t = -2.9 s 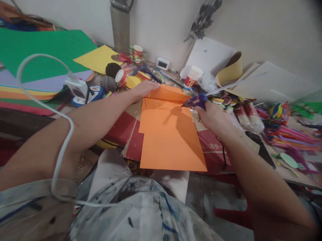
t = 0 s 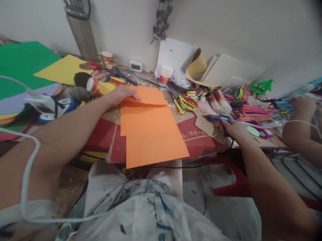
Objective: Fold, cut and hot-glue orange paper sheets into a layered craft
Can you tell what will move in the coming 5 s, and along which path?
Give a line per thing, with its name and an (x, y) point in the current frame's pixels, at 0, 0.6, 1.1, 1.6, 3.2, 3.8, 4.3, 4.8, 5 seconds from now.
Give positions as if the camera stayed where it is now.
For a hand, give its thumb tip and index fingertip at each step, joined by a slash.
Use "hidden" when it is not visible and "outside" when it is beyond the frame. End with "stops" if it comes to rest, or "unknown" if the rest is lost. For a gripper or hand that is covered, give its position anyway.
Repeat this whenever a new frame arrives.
left hand: (138, 91)/(137, 101) (141, 107)/(143, 97) (141, 103)/(139, 97) (141, 106)/(138, 95) unknown
right hand: (220, 120)/(227, 125) (150, 91)/(151, 85) (139, 96)/(146, 89) (142, 96)/(148, 91) (122, 124)/(120, 114) (141, 112)/(143, 101) (151, 108)/(157, 99) (139, 101)/(143, 94) (143, 101)/(148, 94)

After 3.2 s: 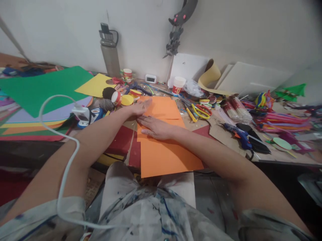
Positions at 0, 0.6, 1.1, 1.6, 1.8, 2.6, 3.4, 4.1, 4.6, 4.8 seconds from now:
right hand: (139, 130)/(137, 121) (155, 119)/(157, 109) (164, 116)/(170, 107) (154, 109)/(157, 102) (157, 109)/(161, 102) (164, 119)/(162, 108) (168, 121)/(164, 114) (170, 117)/(166, 113) (173, 118)/(168, 115) (174, 116)/(170, 115)

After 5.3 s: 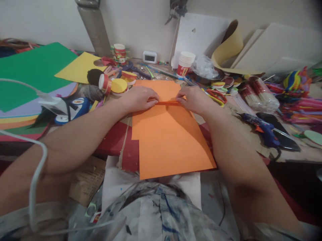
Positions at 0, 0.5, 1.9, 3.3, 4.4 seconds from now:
left hand: (156, 101)/(159, 101) (155, 91)/(158, 91) (159, 101)/(159, 100) (165, 99)/(165, 101) (166, 101)/(168, 104)
right hand: (177, 99)/(175, 102) (175, 90)/(174, 83) (175, 104)/(171, 103) (236, 93)/(234, 94) unknown

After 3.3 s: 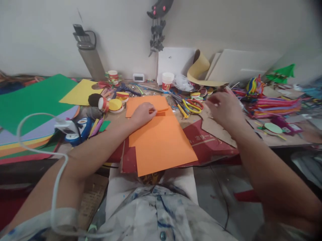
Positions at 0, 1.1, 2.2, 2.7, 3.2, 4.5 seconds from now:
left hand: (155, 111)/(155, 113) (156, 113)/(158, 115) (155, 114)/(158, 115) (155, 114)/(158, 116) (155, 113)/(158, 116) (142, 119)/(147, 112)

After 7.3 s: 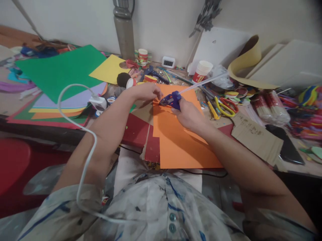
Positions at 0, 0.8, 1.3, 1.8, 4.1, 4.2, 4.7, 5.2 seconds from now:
blue hot glue gun: (172, 100) (169, 98) (167, 97) (174, 100) (272, 135) stops
folded orange paper sheet: (172, 91) (171, 90) (172, 89) (170, 91) (178, 96) stops
left hand: (154, 98)/(159, 101) (153, 97)/(159, 99) (153, 98)/(157, 99) (153, 98)/(161, 99) (170, 106)/(174, 100) (172, 113)/(178, 104) (172, 122)/(177, 106) (174, 119)/(175, 103)
right hand: (173, 109)/(173, 102) (169, 108)/(169, 103) (168, 107)/(167, 101) (175, 110)/(174, 103) (223, 113)/(225, 102) (192, 111)/(193, 96) (183, 121)/(188, 109) (173, 117)/(176, 104)

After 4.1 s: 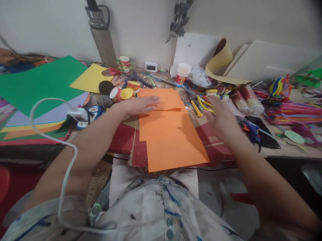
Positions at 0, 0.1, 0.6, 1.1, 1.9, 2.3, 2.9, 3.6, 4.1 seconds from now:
folded orange paper sheet: (162, 99) (160, 98) (161, 101) (162, 100) (160, 98) (157, 100) (159, 101) (166, 95) (162, 80)
left hand: (155, 109)/(160, 104) (158, 116)/(164, 107) (159, 125)/(163, 109) (161, 122)/(161, 106) (157, 103)/(154, 97) (159, 112)/(152, 99) (156, 111)/(151, 100) (150, 89)/(139, 70) (147, 80)/(145, 77)
right hand: (203, 112)/(204, 101) (176, 113)/(176, 98) (170, 122)/(174, 111) (159, 120)/(162, 107) (159, 101)/(161, 92) (153, 105)/(160, 96) (164, 98)/(171, 90) (179, 84)/(181, 81) (175, 84)/(176, 81)

